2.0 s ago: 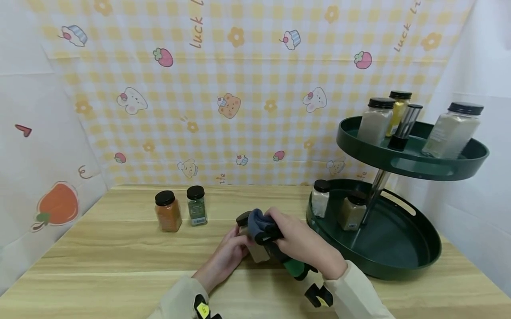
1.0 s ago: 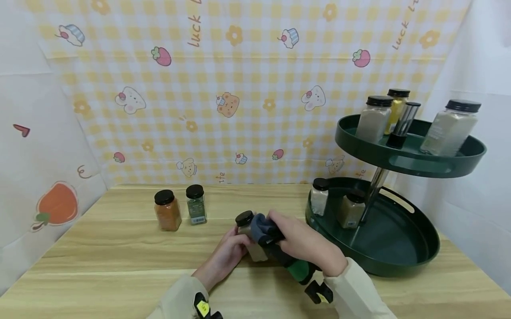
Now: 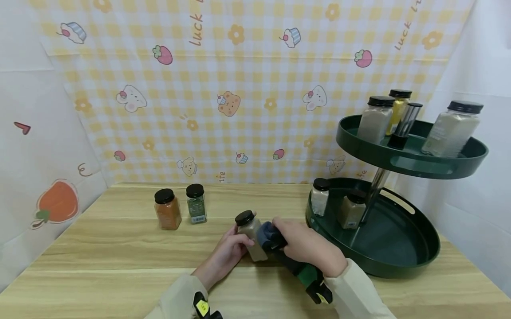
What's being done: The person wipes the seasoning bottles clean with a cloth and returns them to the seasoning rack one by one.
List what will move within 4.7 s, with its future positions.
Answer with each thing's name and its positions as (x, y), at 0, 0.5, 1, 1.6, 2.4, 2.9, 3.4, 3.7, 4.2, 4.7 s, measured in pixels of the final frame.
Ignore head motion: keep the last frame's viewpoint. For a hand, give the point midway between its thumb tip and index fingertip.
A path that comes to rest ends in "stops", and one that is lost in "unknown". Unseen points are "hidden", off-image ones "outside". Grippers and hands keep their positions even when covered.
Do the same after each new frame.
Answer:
beige spice jar with black lid: (252, 236) (252, 238) (252, 235) (252, 240) (250, 239) (250, 237) (246, 225) (244, 221) (236, 216) (229, 221)
dark blue and green cloth: (275, 243) (273, 240) (276, 243) (271, 236) (277, 247) (276, 242) (278, 237) (279, 234) (269, 234) (262, 238)
left hand: (251, 230) (250, 231) (251, 229) (250, 234) (249, 232) (252, 235) (245, 222) (237, 217) (236, 216) (239, 221)
right hand: (276, 241) (271, 234) (277, 241) (267, 229) (273, 241) (273, 234) (273, 221) (275, 209) (266, 213) (258, 221)

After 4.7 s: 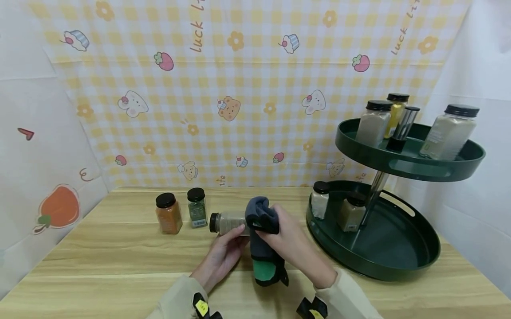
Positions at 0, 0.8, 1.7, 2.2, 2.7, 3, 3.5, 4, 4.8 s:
dark blue and green cloth: (263, 241) (272, 240) stops
right hand: (258, 224) (268, 218) (270, 221) stops

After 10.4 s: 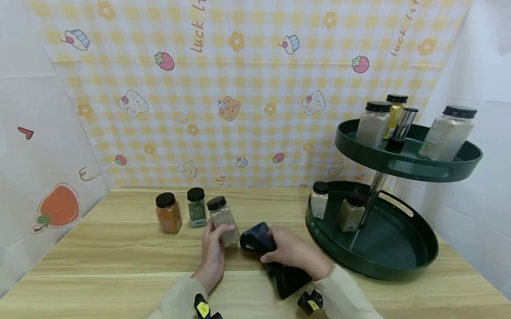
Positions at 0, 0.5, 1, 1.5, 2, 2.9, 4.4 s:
beige spice jar with black lid: (224, 221) (221, 220) (222, 220) (221, 221) (222, 221) (224, 221) (324, 216)
dark blue and green cloth: (275, 264) (271, 263) (284, 256) stops
left hand: (225, 220) (223, 220) (223, 219) (223, 219) (223, 219) (225, 219) (326, 214)
right hand: (260, 253) (262, 248) (321, 234) (355, 257) (350, 257) (335, 247) (334, 246)

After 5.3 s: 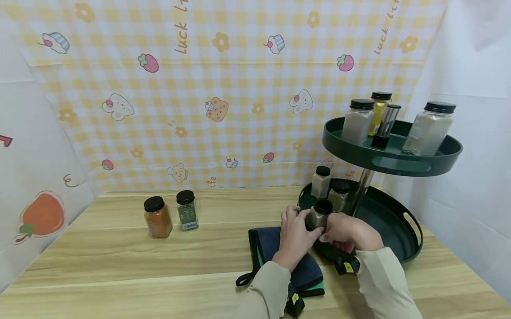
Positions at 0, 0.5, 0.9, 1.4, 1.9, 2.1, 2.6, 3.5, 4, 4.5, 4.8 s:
dark blue and green cloth: (274, 251) (274, 251) (274, 251) (274, 251) (278, 259) (275, 258) (256, 262) (261, 244) (266, 234) (286, 221) (273, 227)
green herb jar with black lid: (187, 210) (187, 210) (187, 210) (187, 210) (187, 210) (187, 210) (186, 209) (194, 211) (215, 215) (250, 235) (248, 242)
left hand: (316, 219) (315, 219) (291, 213) (236, 219) (195, 223) (180, 218) (180, 211) (195, 210) (218, 217) (251, 243) (258, 244)
right hand: (324, 244) (323, 243) (324, 243) (308, 249) (291, 240) (287, 241) (256, 251) (271, 242) (278, 236) (279, 210) (272, 224)

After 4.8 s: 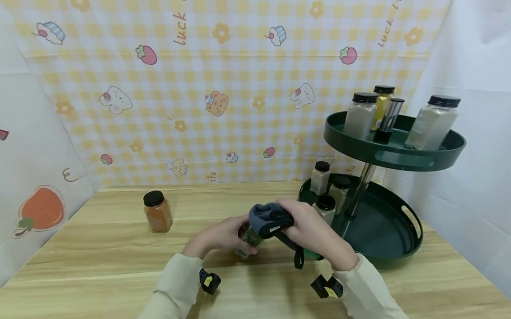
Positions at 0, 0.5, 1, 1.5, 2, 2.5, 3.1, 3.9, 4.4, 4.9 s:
dark blue and green cloth: (275, 223) (279, 223) (273, 234) (280, 224) (272, 230) (275, 224) (274, 223) (270, 226) (274, 222) (271, 225)

